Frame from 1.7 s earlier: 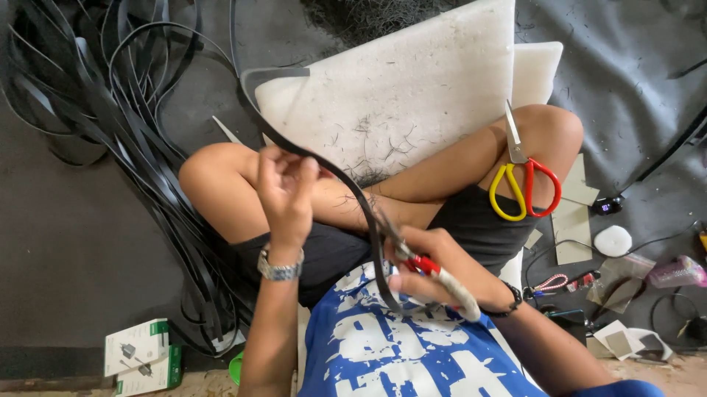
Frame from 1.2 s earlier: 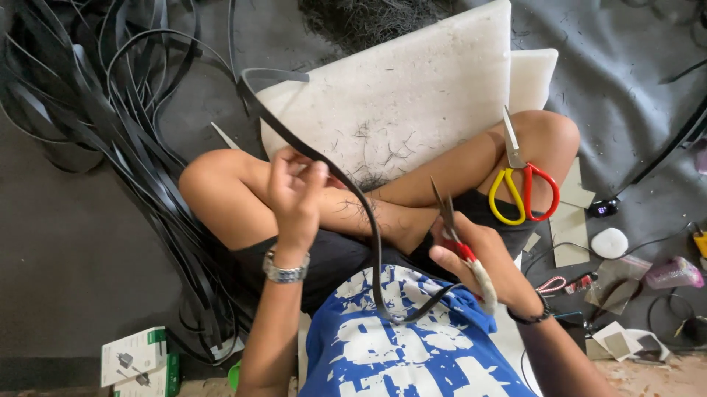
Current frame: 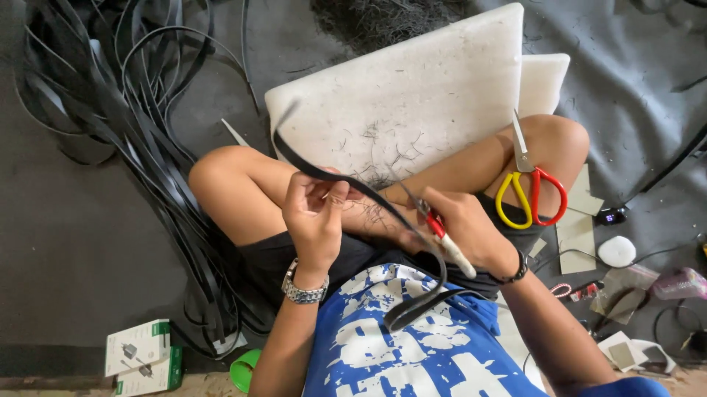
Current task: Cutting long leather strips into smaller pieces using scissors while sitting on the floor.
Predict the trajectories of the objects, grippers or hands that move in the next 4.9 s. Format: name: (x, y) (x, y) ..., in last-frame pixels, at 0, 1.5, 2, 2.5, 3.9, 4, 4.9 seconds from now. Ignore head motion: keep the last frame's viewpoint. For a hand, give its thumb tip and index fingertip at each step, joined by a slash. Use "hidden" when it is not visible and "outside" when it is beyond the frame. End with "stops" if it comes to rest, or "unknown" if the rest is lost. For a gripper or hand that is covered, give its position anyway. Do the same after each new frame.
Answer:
black leather strip: (398, 215) (409, 247) (418, 256) (387, 234) (388, 239) (391, 242) (383, 235)
scissors with red and white handles: (433, 224) (416, 239) (417, 238) (421, 245) (407, 237) (407, 235) (415, 242)
left hand: (343, 181)/(333, 175) (358, 204)/(344, 189) (373, 213)/(358, 183) (336, 196)/(329, 172) (361, 209)/(345, 184) (368, 212)/(350, 187) (333, 194)/(324, 168)
right hand: (396, 237)/(416, 216) (414, 222)/(411, 229) (412, 223)/(415, 230) (395, 239)/(400, 244) (396, 230)/(399, 225) (393, 226)/(401, 222) (390, 243)/(395, 246)

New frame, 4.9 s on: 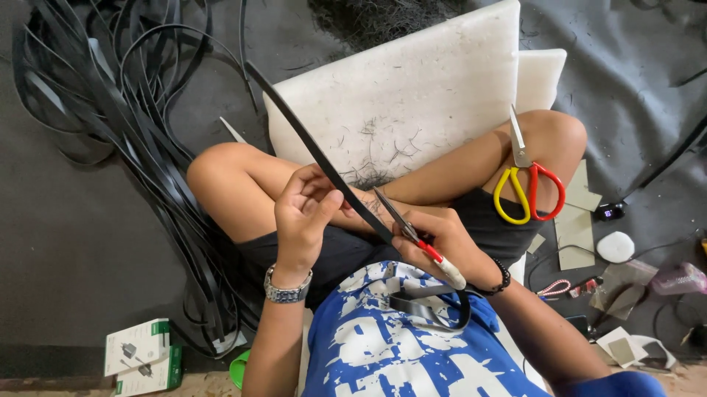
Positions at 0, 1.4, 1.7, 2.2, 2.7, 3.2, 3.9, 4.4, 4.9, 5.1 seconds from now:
black leather strip: (387, 235) (393, 244) (396, 246) (406, 245) (403, 244) (391, 247) (393, 248) (379, 222) (381, 247) (381, 245)
scissors with red and white handles: (419, 241) (408, 230) (411, 230) (425, 226) (426, 231) (406, 231) (407, 231) (411, 238) (407, 235) (401, 230)
left hand: (337, 193)/(328, 167) (364, 202)/(346, 182) (369, 206)/(352, 184) (375, 210)/(359, 187) (324, 182)/(319, 176) (351, 196)/(348, 195) (361, 203)/(362, 200) (363, 200)/(363, 195) (330, 182)/(330, 186) (334, 184)/(334, 187)
right hand: (394, 243)/(398, 246) (394, 227)/(406, 220) (396, 229)/(413, 226) (399, 218)/(410, 226) (399, 230)/(405, 231) (389, 226)/(397, 220) (392, 223)/(400, 222) (382, 235)/(386, 237) (384, 236)/(389, 217) (383, 228)/(391, 219)

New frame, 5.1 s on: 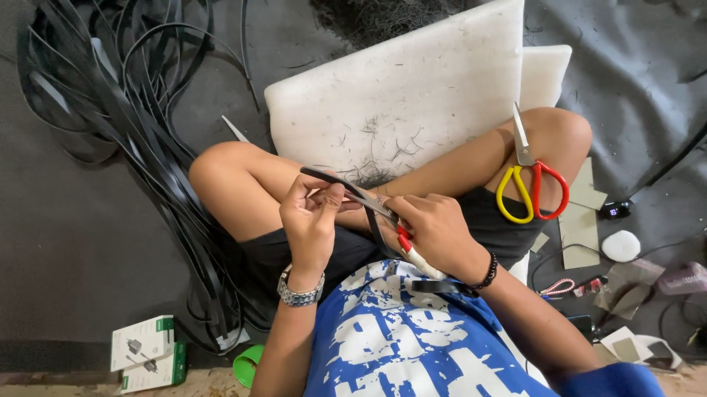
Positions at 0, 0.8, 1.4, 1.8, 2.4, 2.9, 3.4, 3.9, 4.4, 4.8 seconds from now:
black leather strip: (382, 245) (394, 248) (398, 266) (391, 260) (393, 257) (393, 257) (394, 259) (436, 286) (396, 205) (397, 206)
scissors with red and white handles: (402, 229) (402, 228) (416, 223) (413, 226) (400, 234) (400, 234) (403, 231) (429, 231) (409, 241) (411, 243)
left hand: (336, 183)/(336, 186) (348, 194)/(346, 197) (366, 212)/(365, 212) (341, 196)/(344, 192) (348, 198)/(352, 195) (349, 198)/(355, 196) (354, 202)/(360, 201) (342, 199)/(348, 191) (352, 203)/(364, 208) (350, 207)/(362, 209)
right hand: (385, 228)/(392, 219) (390, 223)/(406, 224) (388, 217)/(404, 225) (382, 222)/(392, 233) (390, 228)/(388, 221) (389, 226)/(391, 220) (388, 224)/(391, 219) (400, 225)/(408, 212) (390, 237)/(391, 221) (389, 239)/(389, 225)

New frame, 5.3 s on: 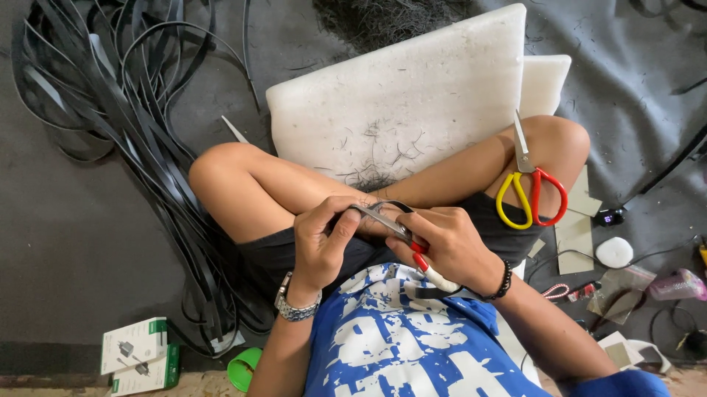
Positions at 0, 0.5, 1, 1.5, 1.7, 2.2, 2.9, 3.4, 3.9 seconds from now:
black leather strip: (402, 206) (404, 208) (407, 209) (409, 211) (410, 211) (409, 211) (431, 214) (431, 222) (390, 226)
scissors with red and white handles: (414, 244) (418, 246) (425, 246) (427, 247) (428, 247) (428, 247) (517, 194) (539, 202) (542, 256)
left hand: (354, 207)/(366, 210) (358, 211)/(367, 212) (359, 214)/(368, 220) (360, 216)/(370, 222) (362, 220)/(374, 221) (361, 222)/(373, 224) (336, 193)/(342, 178) (350, 188)/(347, 152) (349, 178)/(362, 159)
right hand: (393, 239)/(393, 226) (398, 239)/(398, 229) (406, 241)/(405, 230) (408, 243)/(407, 232) (409, 243)/(409, 233) (408, 243)/(408, 233) (508, 207)/(522, 185) (532, 206)/(554, 192) (383, 242)/(378, 204)

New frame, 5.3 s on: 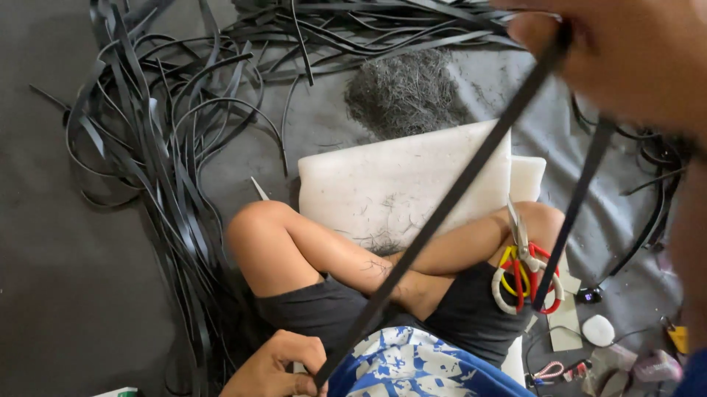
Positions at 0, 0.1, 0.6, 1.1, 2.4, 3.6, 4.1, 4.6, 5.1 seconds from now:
black leather strip: (503, 127) (446, 105) (319, 86) (330, 138) (319, 164) (334, 164) (336, 164) (326, 160) (331, 160)
scissors with red and white handles: (525, 260) (525, 260) (525, 260) (519, 254) (423, 271) (417, 276) (432, 267) (434, 270) (424, 284)
left hand: (327, 387)/(325, 388) (323, 374)/(319, 379) (363, 261)/(367, 260) (379, 241)/(376, 226) (372, 245)/(348, 206) (385, 257)/(362, 219) (393, 260)/(369, 219) (359, 237)/(339, 206) (372, 248)/(351, 220)
right hand: (526, 52)/(524, 46) (512, 29)/(509, 25) outside (506, 259)/(525, 239) (402, 291)/(409, 257) (398, 284)/(403, 268) (407, 273)/(408, 266) (413, 275)/(409, 272) (403, 289)/(408, 282)

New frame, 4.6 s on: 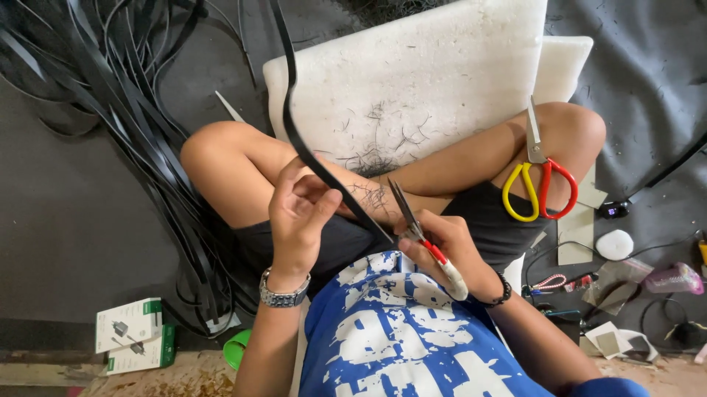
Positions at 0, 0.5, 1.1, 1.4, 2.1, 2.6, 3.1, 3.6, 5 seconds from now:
black leather strip: (289, 94) (297, 94) (304, 100) (305, 102) (313, 109) (319, 117) (317, 120) (311, 120) (325, 131)
scissors with red and white handles: (424, 241) (414, 251) (413, 251) (412, 253) (412, 249) (415, 248) (427, 244) (435, 241) (412, 245)
left hand: (337, 195)/(313, 154) (354, 207)/(328, 173) (358, 212)/(335, 176) (359, 215)/(335, 179) (367, 221)/(344, 187) (373, 227)/(347, 185) (370, 224)/(339, 181) (340, 195)/(322, 162) (368, 215)/(347, 185)
right hand: (400, 242)/(398, 236) (391, 252)/(398, 244) (394, 258)/(395, 239) (400, 256)/(401, 245) (399, 246)/(399, 239) (397, 246)/(403, 240) (401, 243)/(411, 248) (416, 235)/(410, 248) (394, 238)/(397, 233)

